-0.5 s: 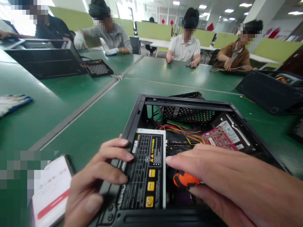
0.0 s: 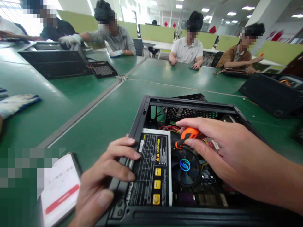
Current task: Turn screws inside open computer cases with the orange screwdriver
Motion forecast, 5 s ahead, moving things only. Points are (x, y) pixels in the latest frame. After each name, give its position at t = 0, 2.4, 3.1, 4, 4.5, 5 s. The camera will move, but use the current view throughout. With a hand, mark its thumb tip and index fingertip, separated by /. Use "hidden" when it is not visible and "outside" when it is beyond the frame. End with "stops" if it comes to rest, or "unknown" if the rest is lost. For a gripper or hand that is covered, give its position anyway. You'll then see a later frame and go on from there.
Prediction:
orange-handled screwdriver: (186, 137) (273, 209) (197, 155) (201, 153) (223, 174) (219, 160)
open black computer case with black fan and black-labelled power supply: (192, 158) hidden (161, 155) (10, 116) outside outside
right hand: (190, 138)/(176, 127) (260, 206)/(246, 179) (182, 167)/(196, 125) (193, 165)/(189, 133) (223, 157)/(212, 150) (220, 142)/(213, 143)

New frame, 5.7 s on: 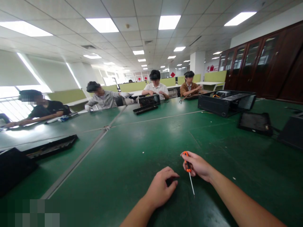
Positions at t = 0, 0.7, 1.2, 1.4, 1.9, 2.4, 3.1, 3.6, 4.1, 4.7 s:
left hand: (176, 183)/(181, 180) (176, 184)/(182, 181) (177, 185)/(182, 182) (177, 186)/(182, 183) (178, 187)/(182, 184) (178, 188)/(183, 184) stops

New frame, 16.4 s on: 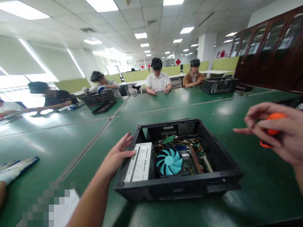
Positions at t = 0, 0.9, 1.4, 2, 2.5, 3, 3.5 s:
orange-handled screwdriver: hidden hidden hidden hidden (154, 159) (158, 163) (164, 162)
open black computer case with turquoise fan: (176, 161) (151, 163) (84, 151) (59, 149) stops
left hand: (137, 149)/(133, 134) (178, 142)/(173, 145) (121, 148)/(115, 145) (138, 150)/(132, 136) (157, 157)/(159, 159) (164, 165)/(164, 159) (166, 167)/(166, 167)
right hand: (250, 118)/(238, 116) (191, 161)/(190, 142) unknown

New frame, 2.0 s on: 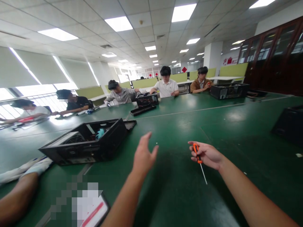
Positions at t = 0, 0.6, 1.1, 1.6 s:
orange-handled screwdriver: hidden (168, 157) (172, 161) (178, 160)
left hand: (154, 147)/(148, 134) (171, 155)/(173, 158) (178, 163)/(178, 158) (180, 165)/(180, 166)
right hand: (196, 154)/(190, 144) (180, 165)/(177, 165) (180, 176)/(177, 171) (179, 174)/(177, 168)

